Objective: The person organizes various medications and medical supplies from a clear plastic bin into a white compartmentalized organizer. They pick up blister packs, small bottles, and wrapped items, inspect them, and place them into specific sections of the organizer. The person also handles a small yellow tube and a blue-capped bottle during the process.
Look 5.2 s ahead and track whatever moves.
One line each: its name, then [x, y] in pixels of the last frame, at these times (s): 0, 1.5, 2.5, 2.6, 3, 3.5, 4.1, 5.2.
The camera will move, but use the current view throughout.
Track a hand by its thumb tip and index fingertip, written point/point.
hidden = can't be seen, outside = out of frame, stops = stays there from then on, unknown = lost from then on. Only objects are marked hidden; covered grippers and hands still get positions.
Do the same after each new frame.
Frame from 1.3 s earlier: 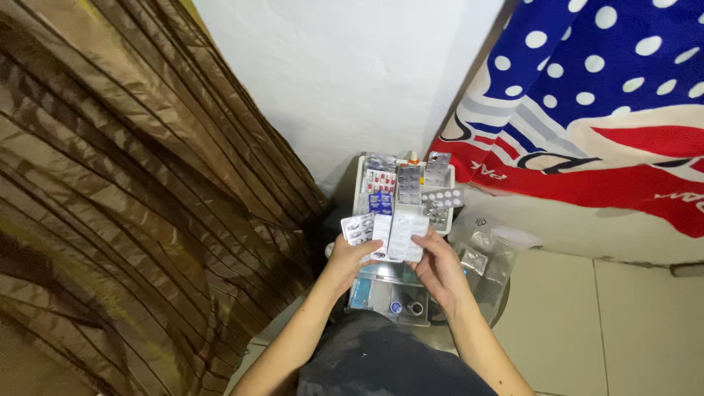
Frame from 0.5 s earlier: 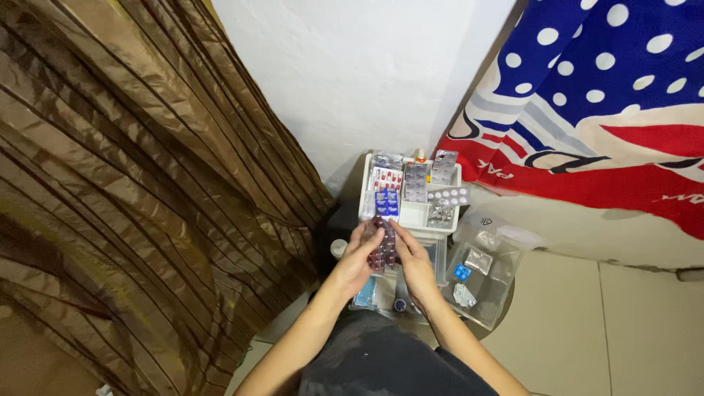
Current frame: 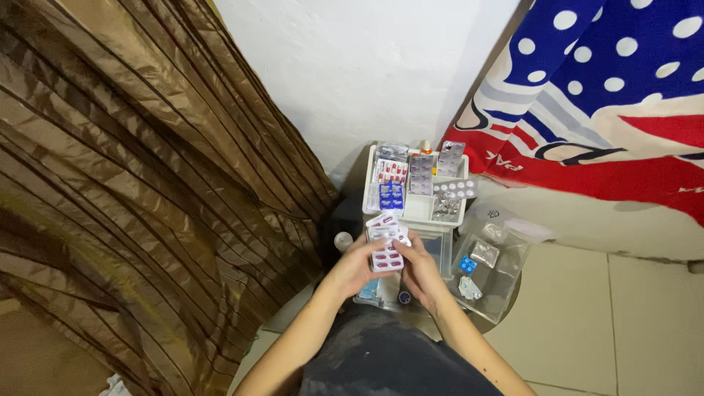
stack of dark red capsule blister packs: [386, 243] [369, 245] [363, 241] [365, 242] [364, 244] [362, 236] stops
blue-backed blister pack of orange pills: [392, 196] [392, 196] [392, 196] [392, 196] [392, 196] [382, 192] [378, 204] [386, 237]
left hand: [380, 241]/[383, 234] [350, 251]/[353, 236] [347, 254]/[354, 237] [348, 258]/[353, 231] [346, 254]/[355, 238] [342, 241]/[345, 217] [352, 252]/[355, 231] [339, 252]/[345, 242]
right hand: [399, 244]/[396, 231] [379, 249]/[382, 250] [380, 251]/[379, 224] [380, 247]/[374, 227] [376, 250]/[374, 225] [395, 199]/[387, 172] [387, 205]/[374, 175] [396, 230]/[401, 227]

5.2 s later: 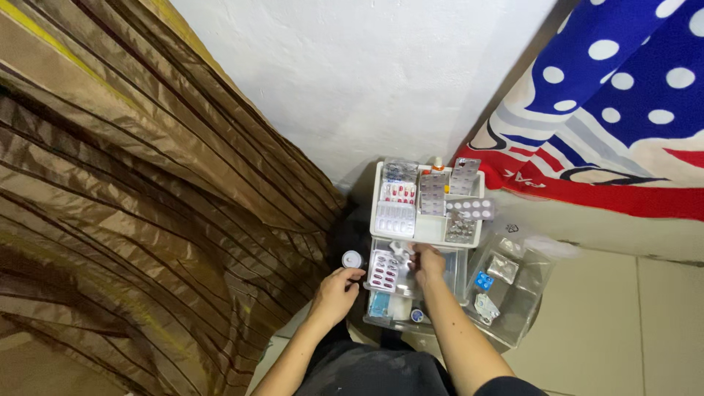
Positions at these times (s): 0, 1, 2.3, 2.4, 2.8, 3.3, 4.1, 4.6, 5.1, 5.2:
blue-backed blister pack of orange pills: [403, 254] [417, 256] [403, 270] [403, 270] [403, 270] [403, 260] [421, 249] [389, 175] [388, 183] [388, 183]
silver blister pack of white oblong tablets: [395, 219] [395, 219] [387, 220] [387, 220] [405, 192] [351, 235] [341, 257] [347, 258] [356, 254] [360, 257]
left hand: [356, 286]/[362, 273] [360, 296]/[367, 280] [366, 294]/[372, 278] [364, 291]/[368, 275] [366, 248]/[367, 234] [346, 236]/[352, 227] [338, 258]/[341, 246] [341, 258]/[347, 247] [352, 256]/[356, 244] [356, 258]/[362, 245]
right hand: [413, 245]/[418, 240] [428, 249]/[430, 247] [394, 230]/[391, 217] [394, 228]/[391, 214] [412, 195]/[410, 188] [405, 233]/[401, 232] [436, 243]/[439, 250] [409, 169]/[407, 166] [394, 211]/[389, 195] [394, 215]/[389, 191]

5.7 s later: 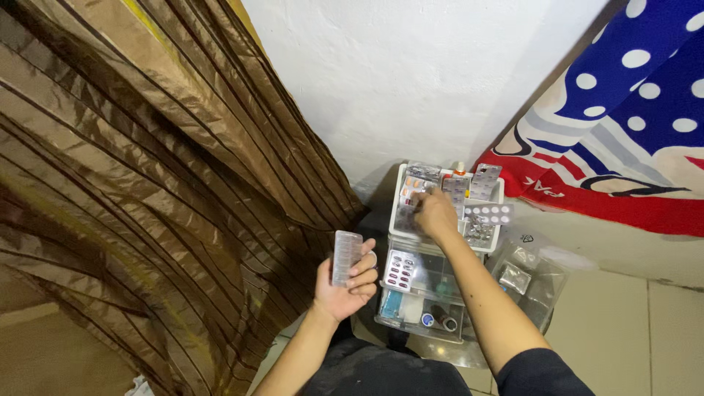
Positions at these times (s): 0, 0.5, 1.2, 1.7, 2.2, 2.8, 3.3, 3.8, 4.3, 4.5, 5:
silver blister pack of white oblong tablets: [347, 259] [351, 259] [351, 257] [350, 253] [349, 254] [345, 255] [369, 250] [374, 255] [414, 260] [433, 257] [419, 256]
silver blister pack of white oblong tablets: [410, 213] [430, 214] [461, 227] [468, 214] [459, 197] [461, 205] stops
silver blister pack of white oblong tablets: hidden hidden [413, 222] [413, 222] [413, 222] [409, 219] [436, 219] [476, 264] [511, 285] [495, 284] [495, 284]
left hand: [347, 251]/[369, 247] [351, 250]/[378, 242] [352, 249]/[377, 241] [351, 247]/[372, 238] [350, 246]/[370, 239] [344, 245]/[377, 234] [362, 252]/[369, 238] [375, 246]/[404, 243] [407, 261]/[421, 245] [424, 262]/[432, 251] [415, 262]/[418, 242]
right hand: [419, 217]/[414, 200] [446, 226]/[442, 223] [463, 236]/[480, 217] [464, 229]/[481, 217] [466, 213]/[471, 189] [420, 221]/[413, 204] [442, 220]/[446, 220] [478, 264]/[484, 252] [489, 270]/[470, 256] [475, 264]/[461, 268] [492, 258]/[456, 249]

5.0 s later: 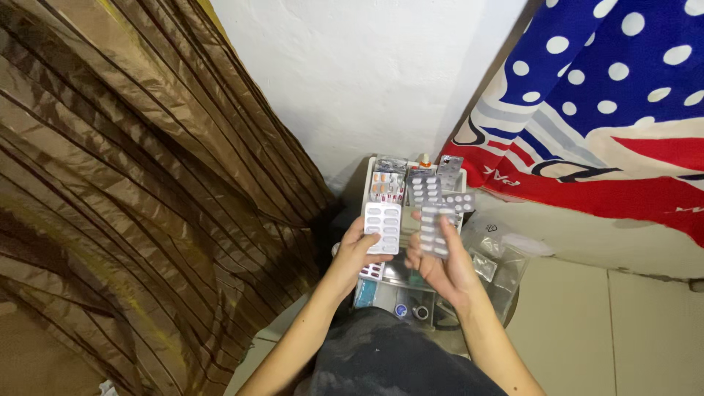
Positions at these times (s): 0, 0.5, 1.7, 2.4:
silver blister pack of white oblong tablets: [382, 229] [389, 242] [311, 241] [314, 235]
silver blister pack of white oblong tablets: [437, 231] [397, 240] [309, 235] [312, 233]
left hand: [378, 234]/[381, 217] [389, 246]/[387, 227] [306, 220]/[349, 212] [308, 227]/[330, 218]
right hand: [442, 218]/[411, 216] [399, 238]/[406, 234] [373, 236]/[384, 201] [390, 209]/[388, 203]

